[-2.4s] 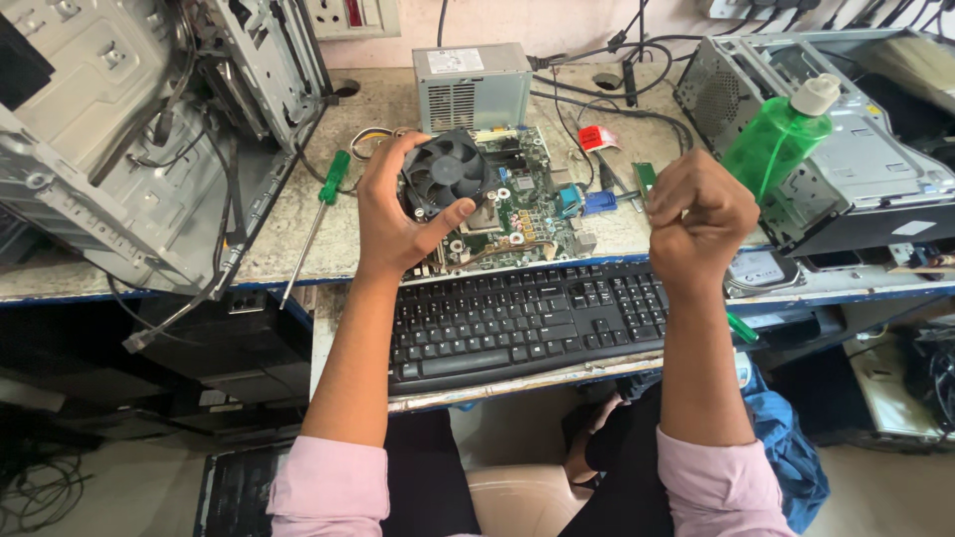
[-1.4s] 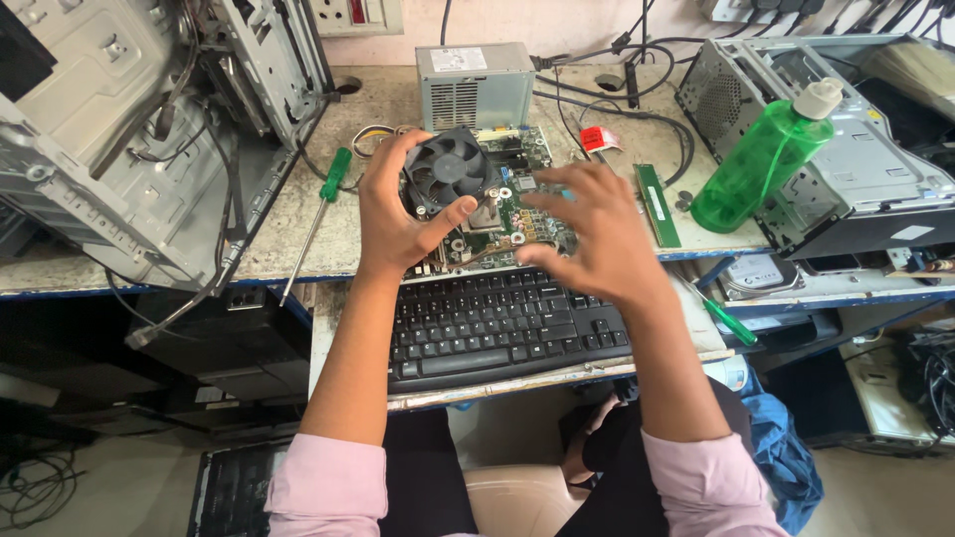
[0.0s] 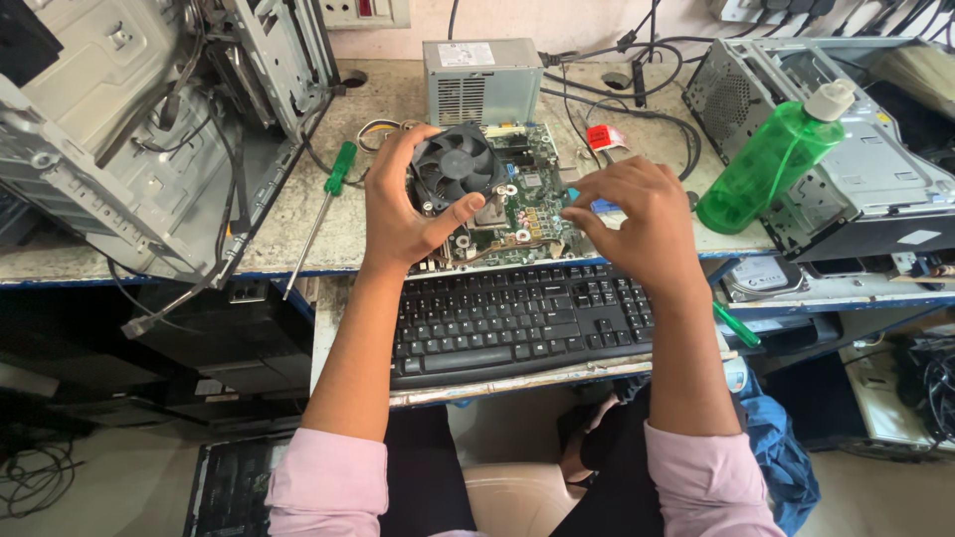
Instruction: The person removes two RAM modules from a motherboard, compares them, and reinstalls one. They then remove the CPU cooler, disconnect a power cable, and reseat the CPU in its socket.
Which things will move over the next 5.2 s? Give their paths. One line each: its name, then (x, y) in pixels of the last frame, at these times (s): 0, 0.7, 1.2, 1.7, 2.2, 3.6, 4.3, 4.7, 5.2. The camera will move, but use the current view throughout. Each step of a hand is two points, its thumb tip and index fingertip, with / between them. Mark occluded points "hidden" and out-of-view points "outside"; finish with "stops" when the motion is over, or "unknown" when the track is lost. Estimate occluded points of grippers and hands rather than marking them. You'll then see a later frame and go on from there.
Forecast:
black CPU cooler fan: (455, 164) (459, 165) (479, 188) (515, 168) (541, 171) (523, 156) stops
left hand: (482, 198)/(440, 139) (485, 202)/(444, 138) (496, 242)/(468, 152) (466, 220)/(456, 122) (419, 155)/(443, 145) (482, 241)/(475, 245) (483, 241)/(473, 248) (484, 240)/(472, 247) (490, 242)/(480, 246)
right hand: (566, 216)/(579, 205) (566, 203)/(563, 175) (492, 255)/(514, 135) (510, 222)/(549, 129) (537, 215)/(562, 150) (512, 202)/(549, 167) stops

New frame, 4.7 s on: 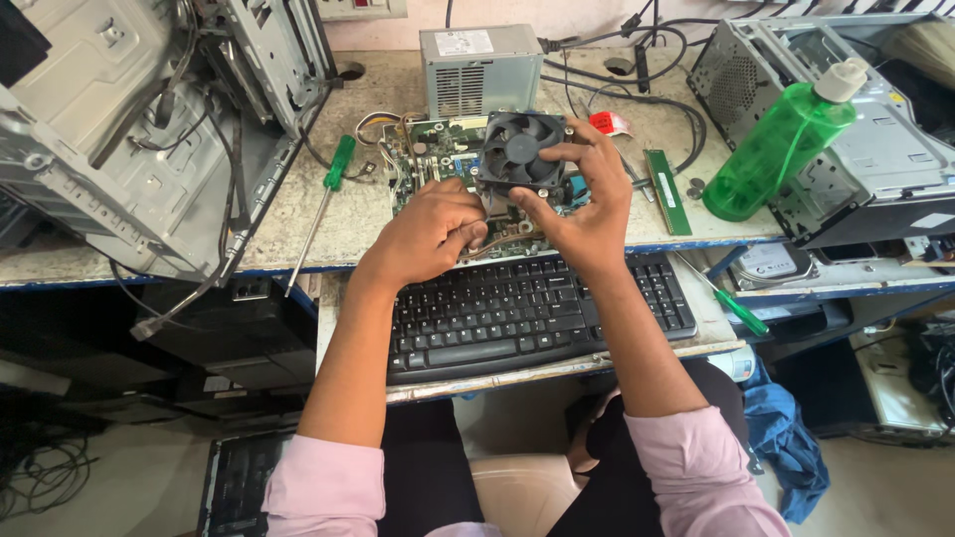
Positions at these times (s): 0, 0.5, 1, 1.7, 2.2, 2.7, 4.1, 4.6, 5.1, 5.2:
black CPU cooler fan: (522, 149) (522, 151) (521, 151) (507, 159) (386, 146) (340, 147) (329, 156) stops
left hand: (484, 233)/(472, 240) (489, 235)/(480, 239) (487, 233)/(472, 240) (486, 245)/(449, 132) (433, 194)/(339, 115) (383, 190)/(287, 139) (464, 215)/(479, 201) (462, 211)/(484, 186) (459, 212)/(479, 145) (458, 215)/(480, 146)
right hand: (514, 195)/(548, 158) (517, 195)/(548, 159) (519, 193)/(546, 156) (501, 207)/(536, 168) (492, 218)/(522, 152) (570, 162)/(590, 132) (590, 3)/outside (559, 30)/(549, 22) (568, 46)/(560, 35) (573, 44)/(564, 35)

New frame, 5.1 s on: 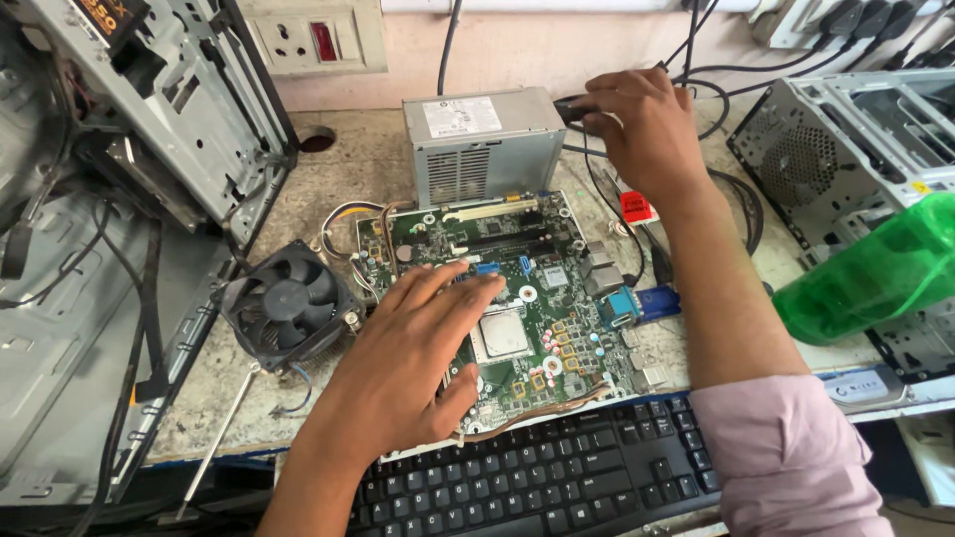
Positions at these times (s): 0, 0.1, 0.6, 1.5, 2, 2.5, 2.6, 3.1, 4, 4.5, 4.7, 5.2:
black power cable with plug: (573, 107) (572, 109) (581, 111) (579, 109) (651, 122) (615, 168) (606, 180) stops
left hand: (467, 374)/(492, 280) (466, 377)/(492, 280) (464, 380)/(490, 284) (505, 208)/(492, 117) (493, 214)/(492, 125) (453, 294)/(475, 261) (459, 302)/(480, 265) (451, 310)/(469, 269) (459, 319)/(481, 293) stops
right hand: (594, 119)/(583, 105) (600, 115)/(589, 104) (602, 121)/(595, 107) (601, 116)/(593, 104) (647, 124)/(640, 118) (540, 242)/(548, 226) (533, 281)/(540, 262) (524, 313)/(542, 289) (527, 310)/(546, 286) (531, 311)/(545, 276) (530, 312)/(542, 275) (538, 307)/(557, 273)

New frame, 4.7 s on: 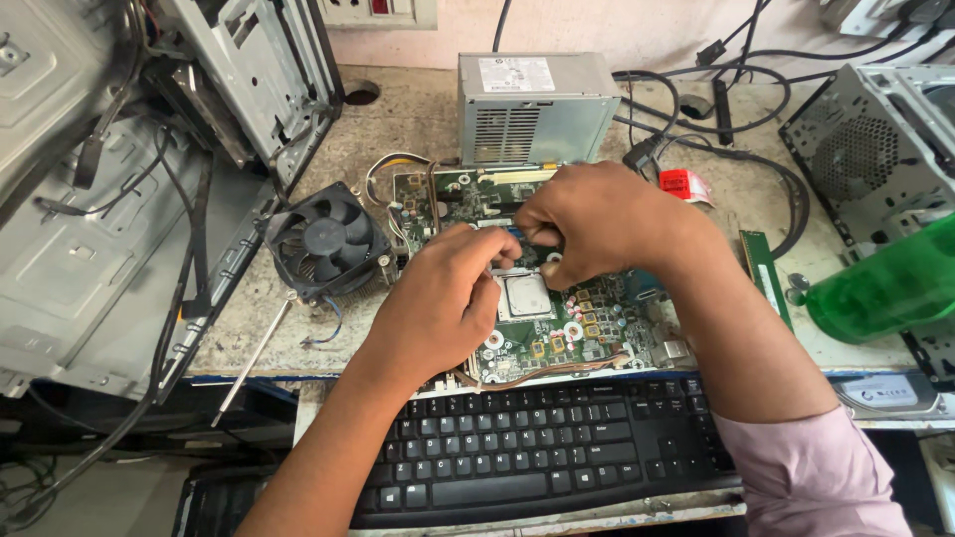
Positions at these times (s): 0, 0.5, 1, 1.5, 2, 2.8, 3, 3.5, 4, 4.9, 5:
right hand: (555, 277)/(572, 240) (564, 273)/(586, 240) (559, 278)/(571, 245) (556, 279)/(558, 244) (559, 280)/(554, 247) (562, 265)/(562, 241) (576, 247)/(587, 227) (555, 264)/(571, 244) (555, 264)/(579, 238) (541, 253)/(572, 233) (538, 252)/(569, 234)

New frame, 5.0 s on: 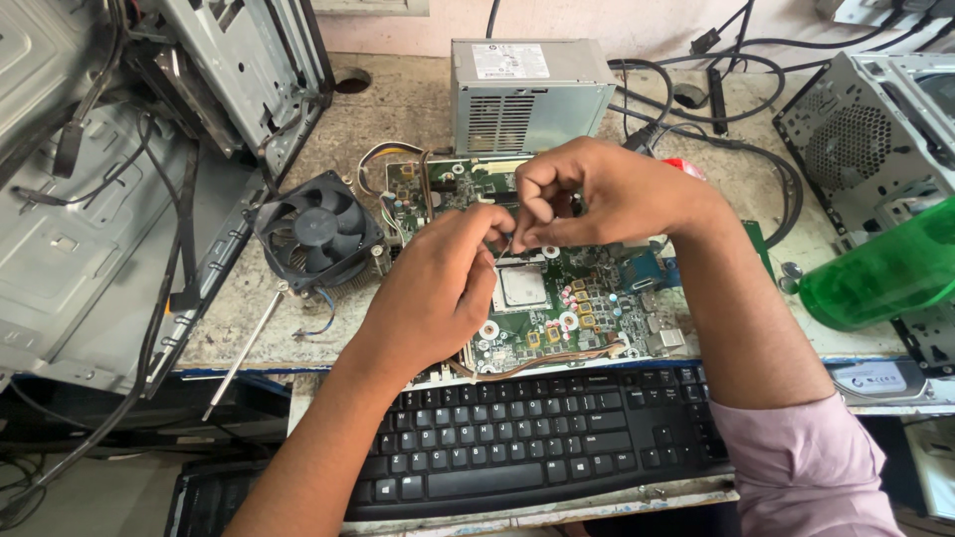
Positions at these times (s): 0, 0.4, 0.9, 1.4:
left hand: (488, 257)/(504, 228) (490, 254)/(506, 224) (479, 259)/(501, 242) (472, 261)/(486, 246)
right hand: (532, 242)/(564, 224) (530, 245)/(546, 227) (539, 219)/(555, 203) (539, 222)/(557, 205)

